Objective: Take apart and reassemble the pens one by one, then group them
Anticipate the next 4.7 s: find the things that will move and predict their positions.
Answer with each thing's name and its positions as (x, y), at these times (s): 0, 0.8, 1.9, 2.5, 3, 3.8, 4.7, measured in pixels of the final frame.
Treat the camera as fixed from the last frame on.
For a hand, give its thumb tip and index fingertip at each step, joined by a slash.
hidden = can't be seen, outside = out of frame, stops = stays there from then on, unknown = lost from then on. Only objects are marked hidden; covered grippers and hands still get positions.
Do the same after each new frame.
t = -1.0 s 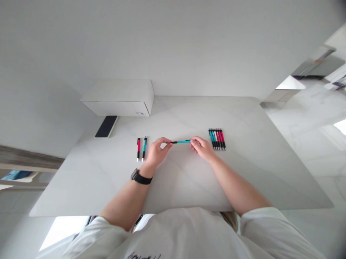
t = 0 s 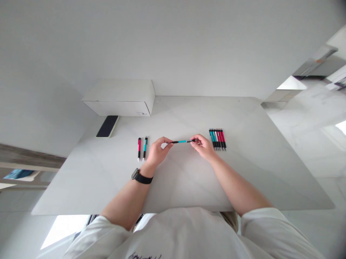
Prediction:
teal pen barrel: (186, 142) (193, 136) (202, 141) (206, 134) (201, 143) (199, 145) (199, 145)
thin white ink refill: hidden (181, 137) (178, 135) (179, 136) (179, 136) (181, 137) (182, 144)
left hand: (172, 144)/(172, 143) (170, 141)/(168, 140) (168, 140)/(166, 138) (169, 140)/(167, 138) (169, 140)/(167, 138) (170, 141)/(169, 139) (177, 148)/(177, 146)
right hand: (192, 143)/(191, 140) (199, 136)/(200, 134) (205, 140)/(205, 139) (209, 133)/(210, 132) (200, 138)/(201, 136) (197, 133)/(197, 132) (185, 144)/(184, 145)

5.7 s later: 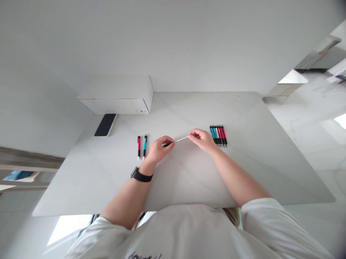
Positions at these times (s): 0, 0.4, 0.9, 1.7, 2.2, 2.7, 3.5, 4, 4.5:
black pen grip section: (167, 145) (165, 143) (166, 143) (167, 144) (168, 145) (166, 141) (172, 145) (177, 149) (182, 144)
thin white ink refill: (183, 138) (192, 130) (191, 142) (191, 135) stops
small pen spring: hidden (173, 140) (173, 139) (175, 141) (177, 141) (182, 138) (181, 142) stops
silver pen tip cone: hidden hidden hidden hidden hidden hidden (167, 147) (172, 151) (177, 144)
left hand: (175, 144)/(174, 144) (173, 142)/(172, 141) (173, 141)/(172, 141) (174, 142)/(174, 142) (175, 143)/(175, 143) (172, 140)/(171, 139) (177, 147)/(176, 140) (182, 152)/(182, 143) (177, 145)/(178, 144)
right hand: (189, 137)/(189, 138) (200, 124)/(200, 127) (188, 135)/(192, 136) (188, 130)/(188, 131) (179, 142)/(178, 142) (185, 137)/(184, 137) (185, 138)/(183, 139) (183, 148)/(184, 150) (188, 143)/(187, 147)

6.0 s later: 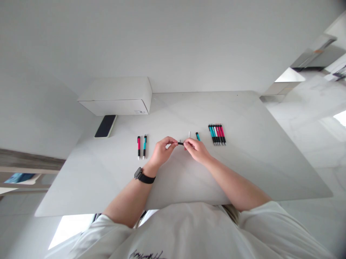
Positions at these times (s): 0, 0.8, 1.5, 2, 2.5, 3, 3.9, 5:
black pen grip section: (182, 143) (182, 144) (184, 142) (184, 142) (179, 140) (175, 141) stops
silver pen tip cone: (177, 143) (177, 143) (172, 139) (170, 141) (168, 142) (168, 142) hidden (169, 144)
left hand: (177, 143)/(177, 143) (177, 143)/(177, 143) (171, 141)/(172, 140) (168, 143)/(171, 142) (163, 140)/(165, 133) (165, 139)/(165, 133) (181, 152)/(184, 148) (174, 145)/(175, 146)
right hand: (184, 145)/(184, 147) (183, 147)/(183, 143) (185, 145)/(185, 143) (186, 145)/(186, 143) (182, 139)/(179, 138) (177, 138)/(173, 140) (193, 151)/(191, 149) (192, 160)/(191, 160)

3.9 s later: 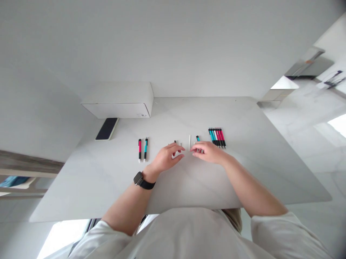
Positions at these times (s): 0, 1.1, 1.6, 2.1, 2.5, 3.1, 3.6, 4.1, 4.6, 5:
black pen grip section: (175, 142) (175, 142) (175, 142) (174, 143) (185, 140) (184, 143) stops
silver pen tip cone: hidden (170, 147) (166, 143) (161, 139) (175, 143) (178, 143) stops
left hand: (183, 155)/(185, 151) (176, 148)/(176, 149) (168, 144)/(170, 145) (167, 138)/(167, 136) (177, 144)/(177, 142) (179, 144)/(177, 143) stops
right hand: (194, 154)/(192, 152) (193, 163)/(192, 163) (192, 144)/(188, 141) (177, 141)/(174, 142) (188, 143)/(186, 141) (188, 145)/(186, 143) (188, 146)/(185, 144) (187, 145)/(186, 146) (187, 148)/(186, 142) (187, 147)/(186, 143)

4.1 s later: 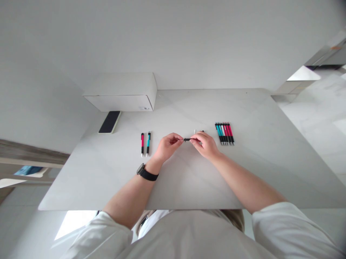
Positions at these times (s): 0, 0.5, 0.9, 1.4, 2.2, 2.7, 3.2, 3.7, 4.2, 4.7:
black pen grip section: (188, 140) (189, 139) (189, 139) (188, 139) (188, 139) (185, 141) (178, 134) (183, 137) (183, 137) (182, 135)
silver pen tip cone: (183, 140) (183, 139) (183, 139) (182, 139) (182, 139) (178, 143) (172, 137) (177, 140) hidden hidden
left hand: (184, 141)/(182, 140) (184, 141)/(182, 140) (184, 141)/(182, 140) (183, 141)/(182, 140) (183, 141)/(182, 140) (184, 143)/(184, 142) (177, 137)/(177, 135) (182, 140)/(183, 139) stops
right hand: (192, 140)/(191, 141) (191, 143)/(191, 137) (191, 142)/(191, 138) (192, 142)/(190, 139) (192, 142)/(190, 140) (190, 142)/(187, 139) (186, 141)/(186, 138) (194, 133)/(193, 133) (194, 134)/(190, 131) (195, 140)/(193, 134)

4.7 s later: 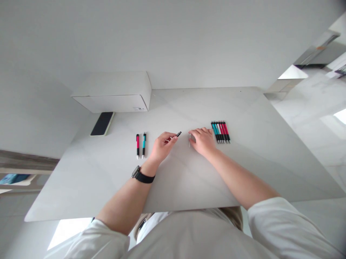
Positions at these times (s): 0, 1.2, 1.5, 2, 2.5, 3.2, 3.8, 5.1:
black pen grip section: (178, 135) (176, 134) (177, 134) (177, 135) (177, 134) (181, 139) (183, 141) (181, 144)
thin white ink refill: (190, 139) (191, 138) (194, 142) (189, 147) (191, 138) (200, 130) (195, 134) (192, 144)
left hand: (177, 138)/(177, 137) (175, 137)/(176, 137) (176, 137)/(176, 136) (176, 138)/(177, 136) (175, 137)/(176, 137) (180, 141)/(181, 140) (182, 143)/(182, 142) (180, 147)/(183, 145)
right hand: (191, 139)/(189, 134) (193, 142)/(190, 137) (200, 134)/(199, 133) (197, 147)/(197, 145) (196, 143)/(194, 142) (194, 134)/(194, 133) (189, 138)/(187, 138) (201, 134)/(201, 130)

